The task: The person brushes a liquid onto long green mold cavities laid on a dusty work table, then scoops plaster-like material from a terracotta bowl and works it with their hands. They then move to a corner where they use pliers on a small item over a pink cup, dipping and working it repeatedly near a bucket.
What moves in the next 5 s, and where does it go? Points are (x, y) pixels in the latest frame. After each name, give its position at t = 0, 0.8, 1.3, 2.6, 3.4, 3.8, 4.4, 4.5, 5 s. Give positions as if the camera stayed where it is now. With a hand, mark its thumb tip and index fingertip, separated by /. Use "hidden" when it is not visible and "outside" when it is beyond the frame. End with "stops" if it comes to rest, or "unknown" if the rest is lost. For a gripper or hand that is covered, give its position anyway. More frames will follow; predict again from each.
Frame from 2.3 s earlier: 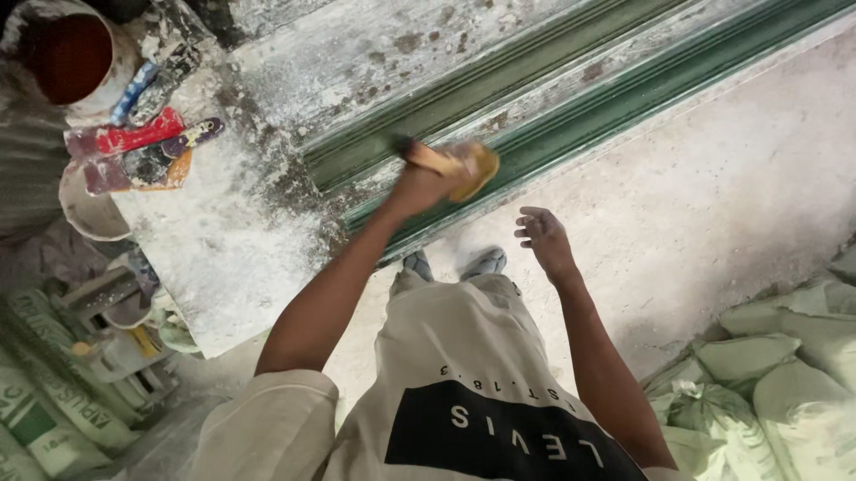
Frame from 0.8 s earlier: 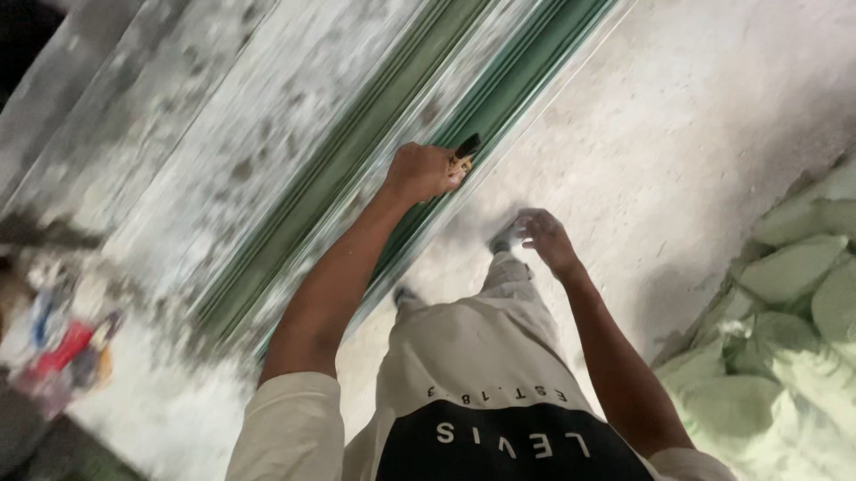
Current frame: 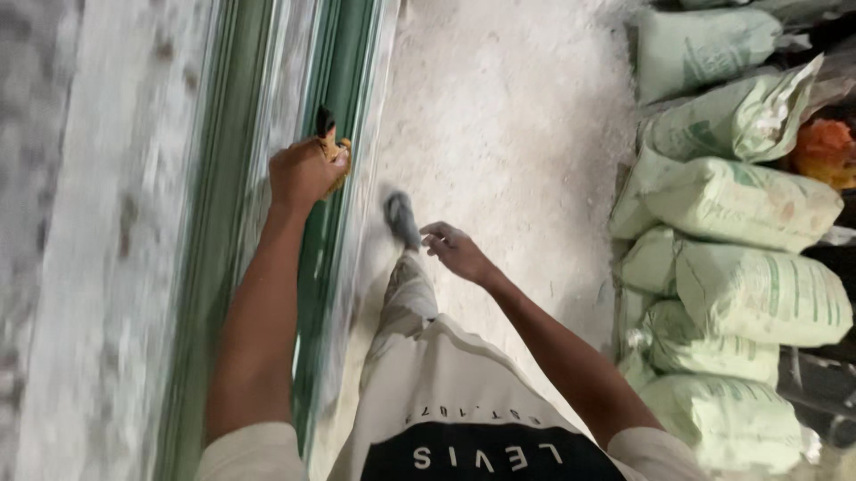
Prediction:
wide wooden paintbrush with black-tipped handle: (332, 144) outside outside outside outside outside (268, 229) (260, 270) outside
left hand: (351, 147)/(327, 148) outside outside outside outside outside (282, 219)/(260, 201) (273, 263)/(248, 245) outside
right hand: (423, 234)/(416, 227) outside outside outside outside (396, 54)/(396, 35) (399, 292)/(392, 277) (388, 318)/(379, 304) outside

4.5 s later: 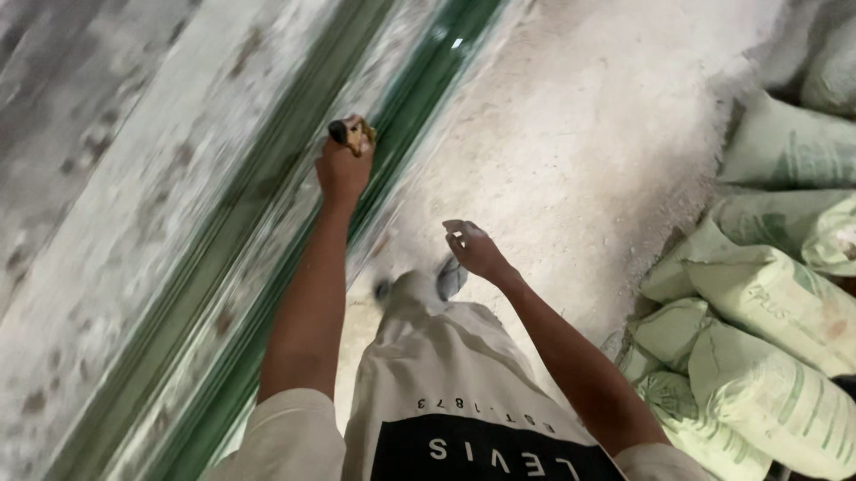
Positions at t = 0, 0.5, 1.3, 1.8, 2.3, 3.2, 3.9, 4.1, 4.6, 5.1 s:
wide wooden paintbrush with black-tipped handle: (354, 134) (206, 375) outside (185, 429) (325, 203) outside outside outside outside outside
left hand: (369, 132)/(355, 107) (220, 380)/(201, 362) outside (187, 415)/(179, 405) (337, 185)/(319, 177) outside outside outside outside outside
right hand: (440, 231)/(436, 218) (247, 398)/(255, 386) (236, 452)/(255, 429) (292, 385)/(307, 376) (449, 207)/(446, 204) outside outside outside outside outside

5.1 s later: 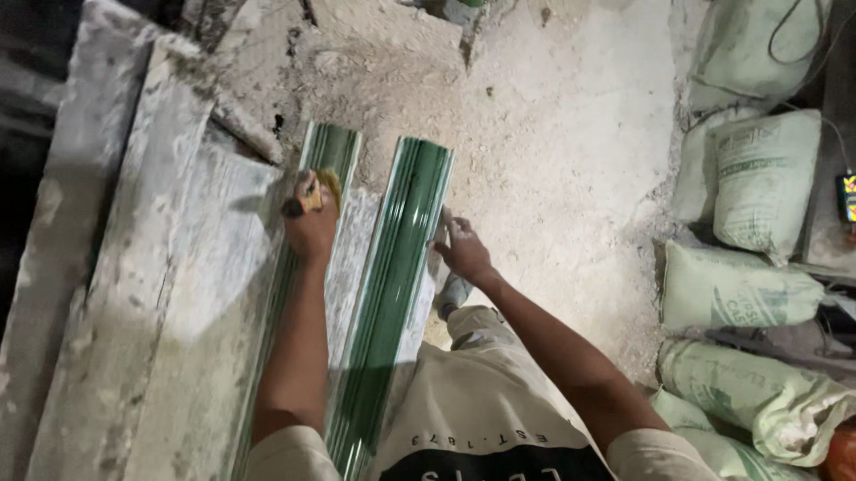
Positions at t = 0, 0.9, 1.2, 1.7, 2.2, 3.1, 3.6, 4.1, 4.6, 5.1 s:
wide wooden paintbrush with black-tipped handle: (313, 196) outside outside outside outside outside outside outside outside (250, 328)
left hand: (324, 175)/(311, 160) outside outside outside outside outside outside outside outside (263, 327)/(254, 319)
right hand: (424, 239)/(444, 189) outside outside outside outside outside outside outside outside (363, 316)/(354, 308)

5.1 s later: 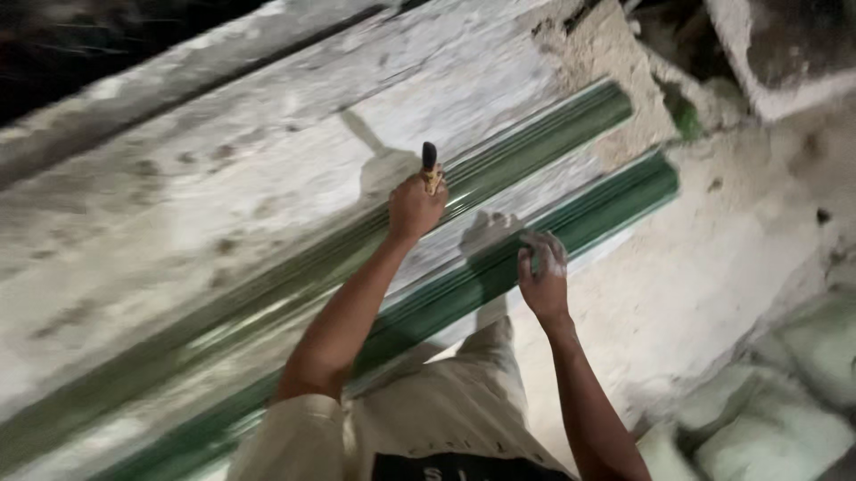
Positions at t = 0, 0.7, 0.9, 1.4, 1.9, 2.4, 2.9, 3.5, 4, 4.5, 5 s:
wide wooden paintbrush with black-tipped handle: (431, 172) (625, 67) (623, 97) (438, 176) (146, 330) outside outside outside outside outside outside
left hand: (443, 181)/(439, 170) (636, 70)/(622, 72) (634, 99)/(625, 80) (453, 176)/(438, 188) (172, 322)/(153, 328) outside outside outside outside outside outside
right hand: (522, 247)/(524, 234) (636, 204)/(635, 193) (649, 189)/(647, 176) (516, 190)/(511, 180) (273, 337)/(265, 328) (56, 456)/(48, 451) outside outside outside outside outside

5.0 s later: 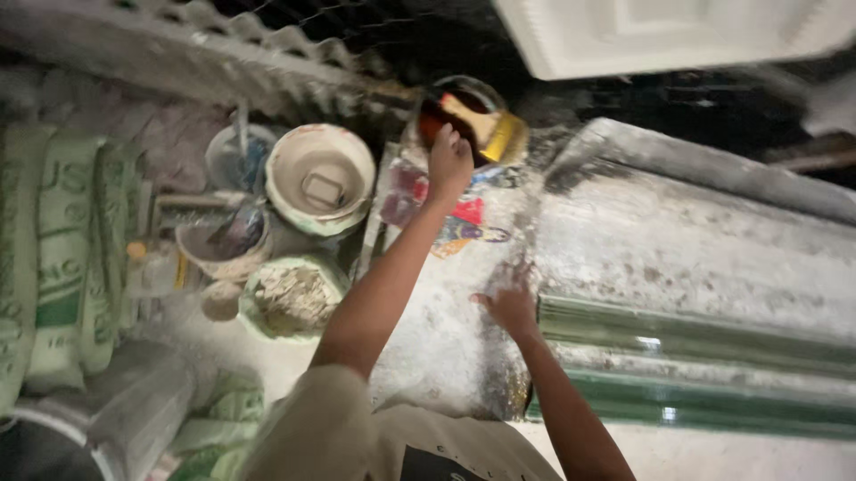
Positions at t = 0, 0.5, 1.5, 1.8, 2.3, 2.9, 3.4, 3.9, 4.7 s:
plaster-coated round mixing bowl: (321, 172) (323, 177) (331, 234) (401, 276) (418, 282) (419, 293) (427, 312) stops
small black rectangular plaster scoop: (322, 188) (322, 188) (325, 244) (389, 285) (401, 283) (408, 283) (423, 281) (412, 273) (419, 278)
left hand: (469, 126)/(451, 106) (326, 203)/(315, 214) (305, 318)/(312, 326) (386, 359)/(388, 348) (344, 289)/(308, 275) (350, 327)/(325, 294) (426, 310)/(391, 274) (417, 296)/(380, 275) (427, 285)/(389, 251)
right hand: (467, 295)/(500, 261) (481, 308)/(515, 269) (435, 256)/(437, 228) (483, 272)/(478, 252) (394, 330)/(403, 284) (423, 337)/(429, 273) (450, 306)/(446, 252) (437, 276)/(438, 252) (453, 268)/(425, 265)

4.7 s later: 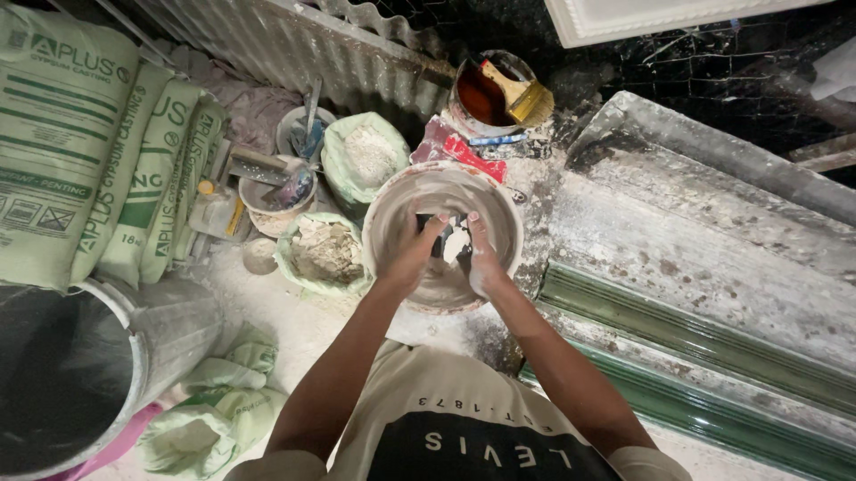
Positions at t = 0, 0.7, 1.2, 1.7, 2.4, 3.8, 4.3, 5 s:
small black rectangular plaster scoop: (443, 237) (446, 212) (462, 220) (452, 223) (451, 225) (454, 224) (472, 193) (530, 228)
left hand: (447, 206)/(420, 187) (461, 234)/(422, 198) (450, 240)/(450, 205) (436, 220)/(414, 195) (426, 215)/(423, 219) (453, 239)/(462, 226) (429, 217)/(427, 207) (394, 206)/(377, 180)
right hand: (474, 214)/(450, 213) (479, 214)/(453, 230) (466, 246)/(479, 195) (459, 259)/(476, 204) (461, 264)/(464, 226) (481, 217)/(471, 218) (473, 231)/(506, 198) (554, 203)/(524, 215)

